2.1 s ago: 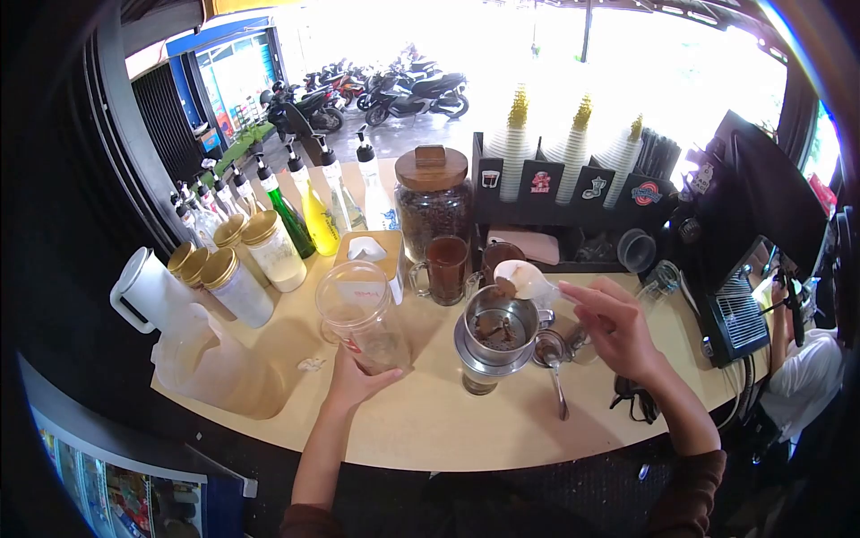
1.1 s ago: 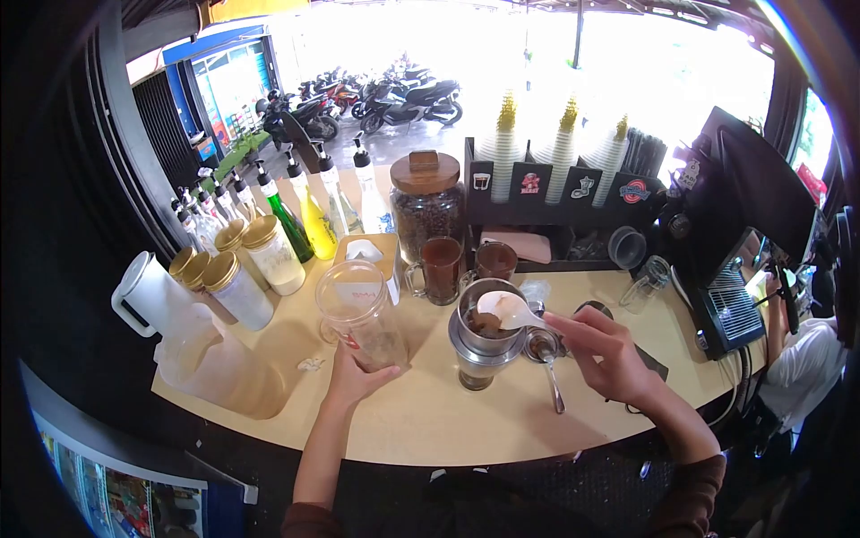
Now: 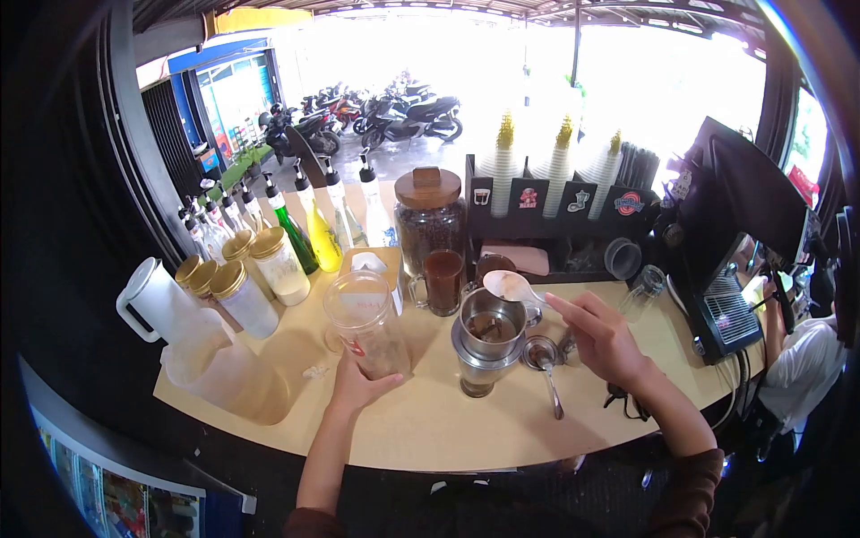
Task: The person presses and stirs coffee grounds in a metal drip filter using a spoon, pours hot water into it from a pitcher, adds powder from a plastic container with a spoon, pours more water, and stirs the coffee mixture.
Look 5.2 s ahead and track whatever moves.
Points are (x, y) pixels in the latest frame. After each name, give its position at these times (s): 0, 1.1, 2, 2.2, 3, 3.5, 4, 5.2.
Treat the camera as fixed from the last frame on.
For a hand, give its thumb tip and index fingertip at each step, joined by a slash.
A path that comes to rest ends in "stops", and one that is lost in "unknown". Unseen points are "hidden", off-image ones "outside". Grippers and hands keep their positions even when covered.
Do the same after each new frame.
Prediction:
white plastic spoon: (515, 288) hidden (391, 359) stops
small steel pitcher: (570, 346) (570, 346) (570, 346) (590, 339) (578, 283) (544, 273) (538, 272) (526, 260)
left hand: (401, 377)/(373, 331) (397, 380)/(367, 330) (497, 353)/(451, 279) (498, 358)/(470, 292) (488, 364)/(465, 301) (488, 364)/(462, 301) unknown
right hand: (575, 326)/(549, 295) (411, 269)/(394, 259) (613, 330)/(608, 339) (612, 330)/(607, 346) (611, 250)/(615, 257) (570, 236)/(585, 240) (559, 239)/(579, 239) (547, 230)/(568, 232)

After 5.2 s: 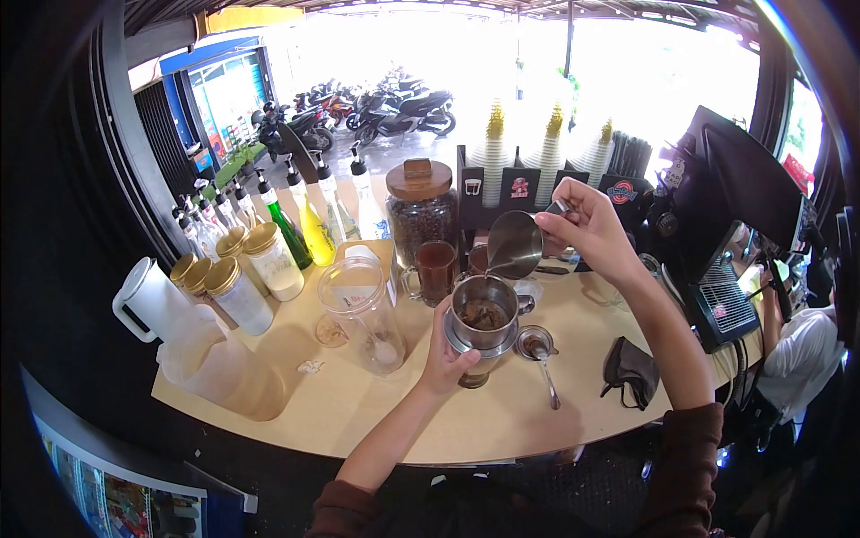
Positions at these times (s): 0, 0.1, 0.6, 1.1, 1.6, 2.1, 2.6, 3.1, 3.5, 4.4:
small steel pitcher: (515, 246) (512, 246) (511, 261) (529, 257) (518, 246) (537, 251) (579, 309) (568, 309) (569, 311) hidden
metal spoon: (547, 375) (547, 375) (547, 375) (547, 375) (547, 375) (547, 375) (547, 375) (547, 375) (547, 365) (494, 300)
right hand: (536, 217)/(558, 218) (533, 217)/(554, 216) (532, 229)/(558, 226) (552, 229)/(574, 227) (540, 219)/(562, 220) (563, 222)/(579, 229) (604, 292)/(611, 303) (598, 307)/(598, 313) (542, 377)/(551, 373) (516, 304)/(512, 300)

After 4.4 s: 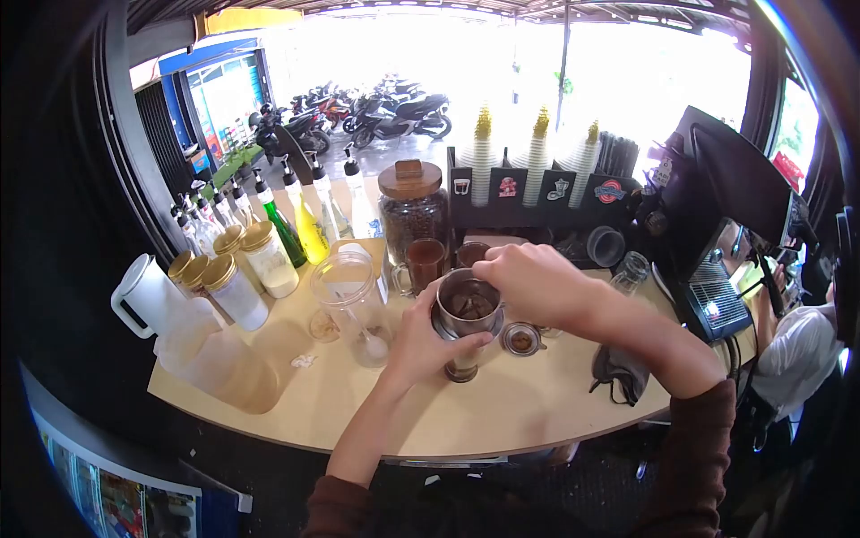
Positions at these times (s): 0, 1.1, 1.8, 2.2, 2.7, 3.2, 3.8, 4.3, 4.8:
metal spoon: (476, 289) (472, 301) (478, 298) (469, 306) (481, 304) (484, 297) (487, 299) (484, 298) (479, 303)
left hand: (488, 339)/(460, 282) (491, 338)/(462, 280) (489, 338)/(462, 281) (490, 336)/(464, 276) (477, 332)/(466, 261) (485, 333)/(463, 262) (486, 326)/(454, 264) (477, 333)/(462, 262) (479, 333)/(462, 263)
right hand: (499, 295)/(495, 291) (504, 299)/(497, 295) (505, 302)/(486, 290) (499, 318)/(485, 308) (504, 316)/(493, 309) (503, 311)/(495, 301) (513, 314)/(508, 307) (505, 313)/(505, 303) (505, 313)/(497, 295)

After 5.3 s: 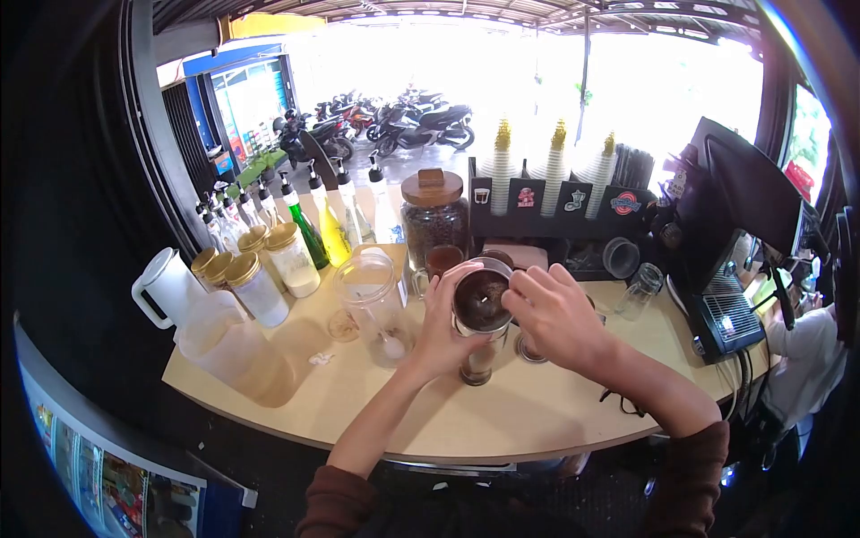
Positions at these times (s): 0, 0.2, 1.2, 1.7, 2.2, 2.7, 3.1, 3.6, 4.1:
right hand: (520, 311)/(520, 301) (522, 312)/(522, 305) (510, 318)/(503, 309) (518, 313)/(520, 306) (512, 316)/(510, 306) (516, 313)/(516, 304) (522, 314)/(517, 306) (522, 311)/(518, 302) (518, 317)/(515, 310)

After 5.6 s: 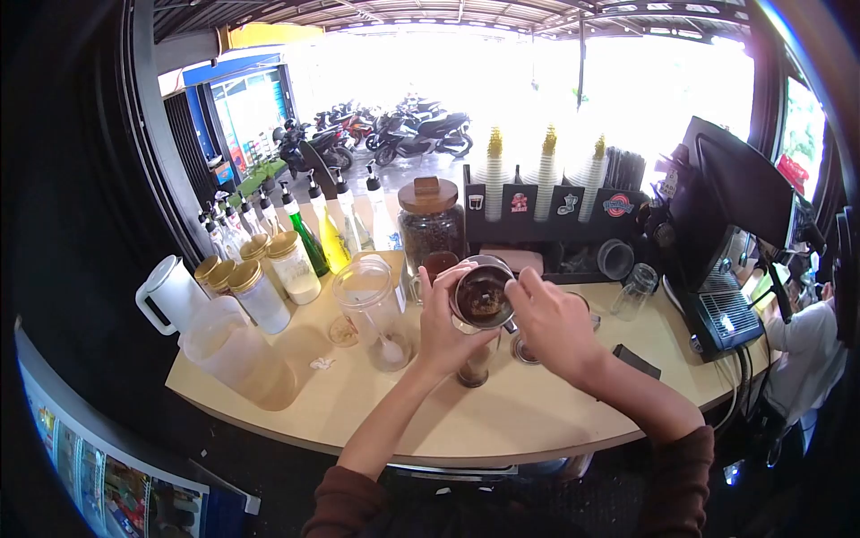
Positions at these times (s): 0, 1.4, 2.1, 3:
left hand: (500, 329)/(468, 271) (487, 325)/(459, 264) (485, 332)/(464, 277) (452, 324)/(435, 273)
right hand: (521, 313)/(519, 296) (516, 313)/(512, 296) (504, 299)/(507, 290) (547, 315)/(550, 270)

